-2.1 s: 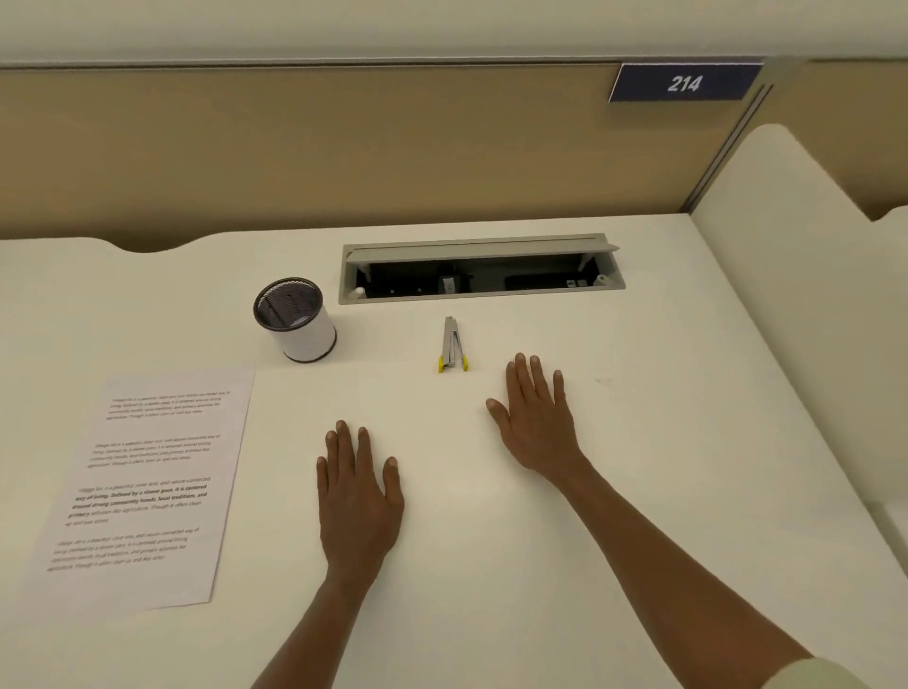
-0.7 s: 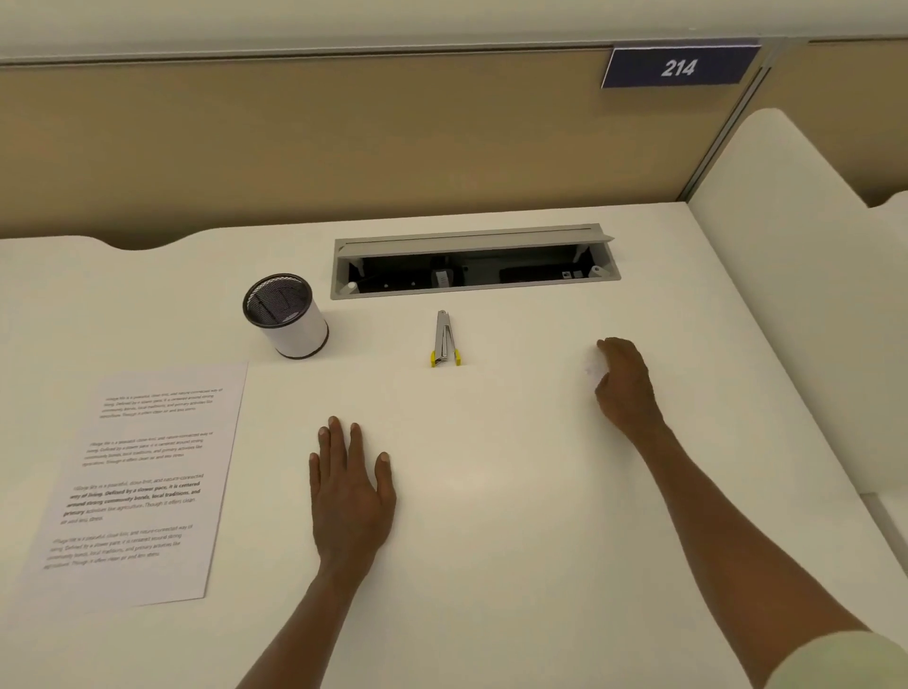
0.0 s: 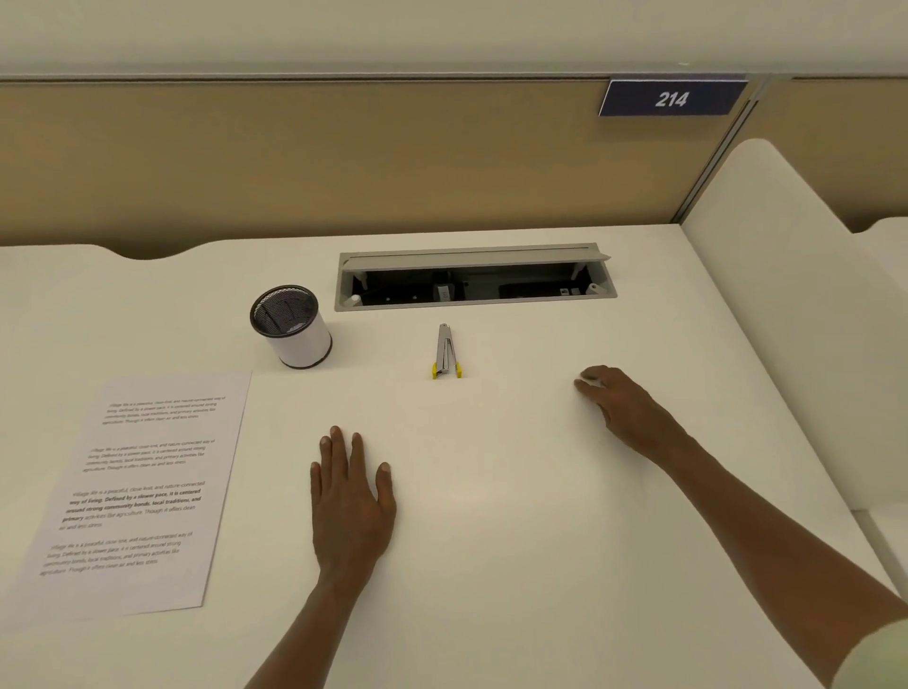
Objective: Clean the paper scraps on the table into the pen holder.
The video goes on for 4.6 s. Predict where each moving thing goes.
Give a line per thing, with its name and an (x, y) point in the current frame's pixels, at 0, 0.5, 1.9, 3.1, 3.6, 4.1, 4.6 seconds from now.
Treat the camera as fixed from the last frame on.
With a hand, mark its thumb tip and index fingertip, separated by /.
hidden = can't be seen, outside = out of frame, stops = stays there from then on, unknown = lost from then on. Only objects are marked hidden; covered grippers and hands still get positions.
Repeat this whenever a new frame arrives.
tiny white paper scraps: (587, 381) (587, 385) (474, 344) (289, 309) hidden hidden hidden
right hand: (586, 395)/(576, 382) (591, 389)/(591, 398) (479, 343)/(477, 338) (310, 304)/(289, 309) (300, 296)/(284, 309) (313, 303)/(306, 310) (306, 301)/(289, 316)

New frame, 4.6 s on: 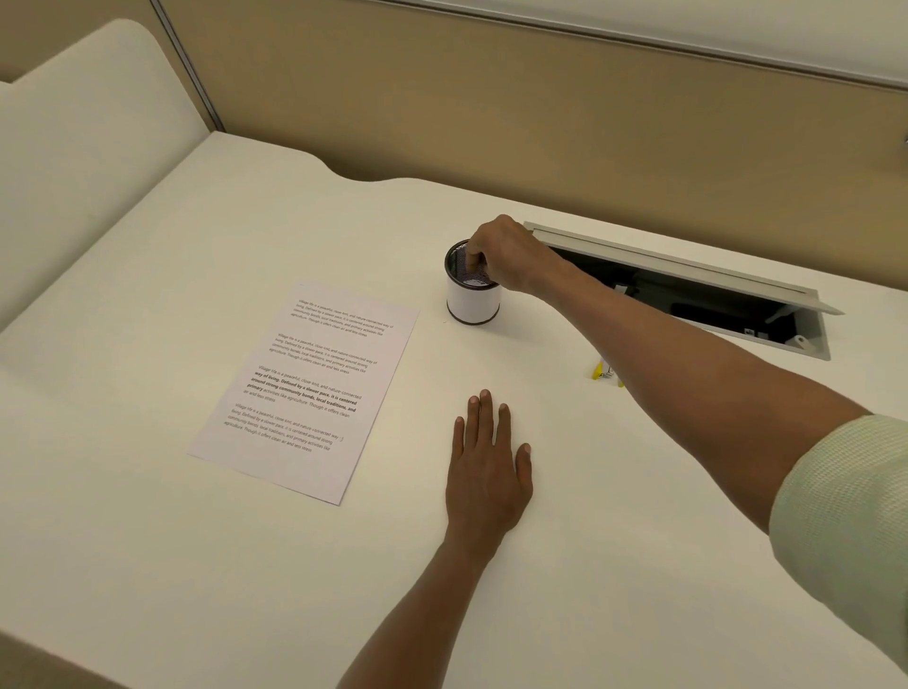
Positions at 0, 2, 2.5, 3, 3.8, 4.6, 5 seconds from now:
right hand: (505, 261)/(481, 270) (370, 403)/(374, 412) (479, 256)/(479, 266) (483, 257)/(475, 261) (460, 334)/(447, 329) (490, 300)/(478, 306) (488, 250)/(478, 255)

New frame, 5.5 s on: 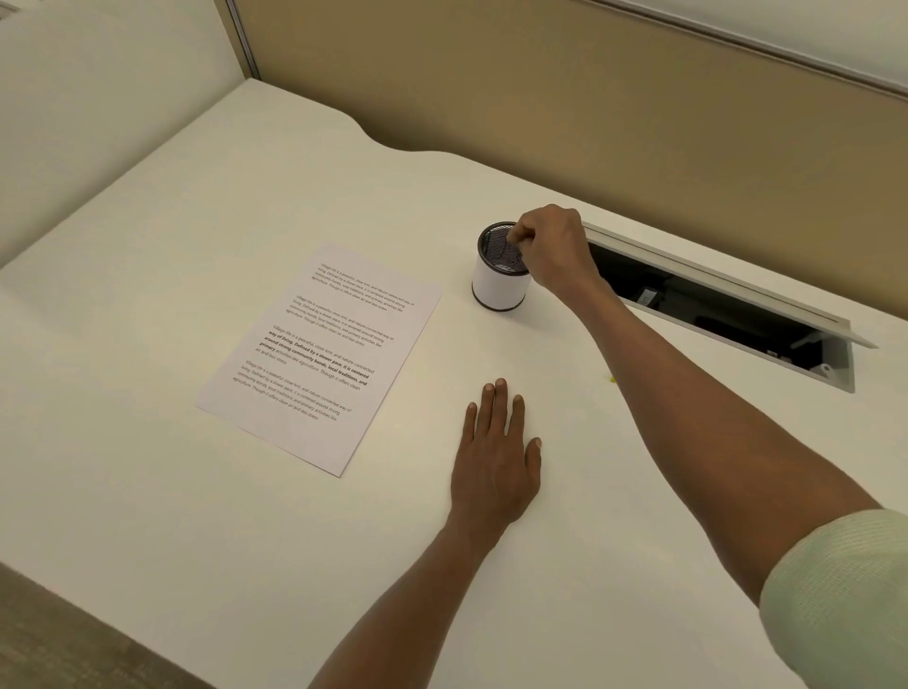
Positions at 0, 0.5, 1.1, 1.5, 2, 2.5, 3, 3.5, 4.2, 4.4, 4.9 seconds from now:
tiny white paper scraps: hidden hidden hidden hidden hidden hidden hidden (783, 484) (794, 476) (797, 474) (806, 468)
right hand: (533, 245)/(513, 246) (581, 288)/(570, 274) (718, 502)/(749, 491) (757, 494)/(831, 517) (820, 504)/(813, 454) (808, 453)/(802, 417) (821, 500)/(812, 473) (783, 488)/(785, 481) (808, 515)/(788, 492) (815, 494)/(794, 484) (801, 468)/(815, 474)

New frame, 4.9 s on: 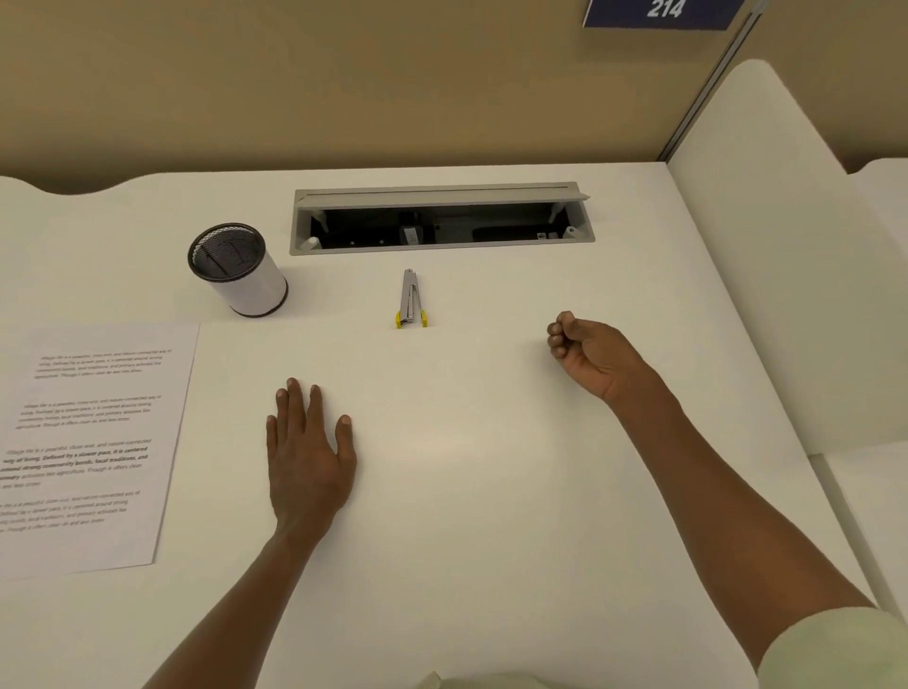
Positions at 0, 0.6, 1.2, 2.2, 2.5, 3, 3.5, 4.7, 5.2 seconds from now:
tiny white paper scraps: (559, 324) (331, 256) (228, 249) hidden hidden hidden hidden hidden hidden
right hand: (559, 325)/(563, 326) (331, 253)/(326, 259) (234, 248)/(227, 245) (247, 228)/(226, 242) (240, 229)/(221, 242) (361, 265)/(350, 260) (511, 362)/(502, 356) (582, 345)/(578, 358) (584, 326)/(584, 333)

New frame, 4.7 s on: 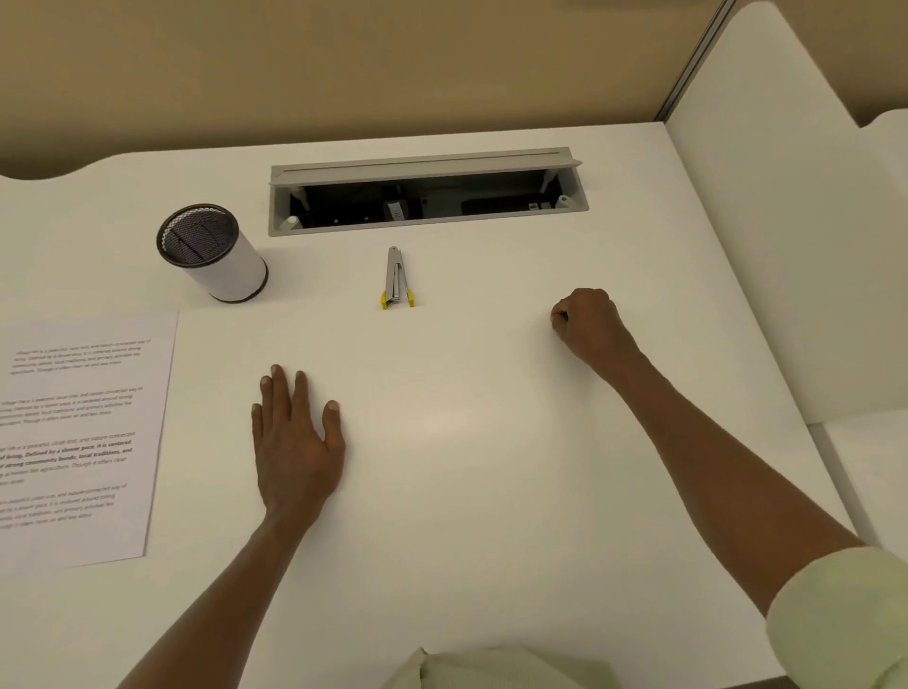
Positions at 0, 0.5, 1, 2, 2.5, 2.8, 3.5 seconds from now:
tiny white paper scraps: hidden (581, 301) (471, 278) (195, 212) hidden hidden hidden
right hand: (576, 320)/(572, 334) (577, 300)/(577, 308) (472, 278)/(471, 280) (198, 210)/(210, 224) (206, 223)/(209, 229) (219, 215)/(205, 233) (210, 234)/(200, 228)

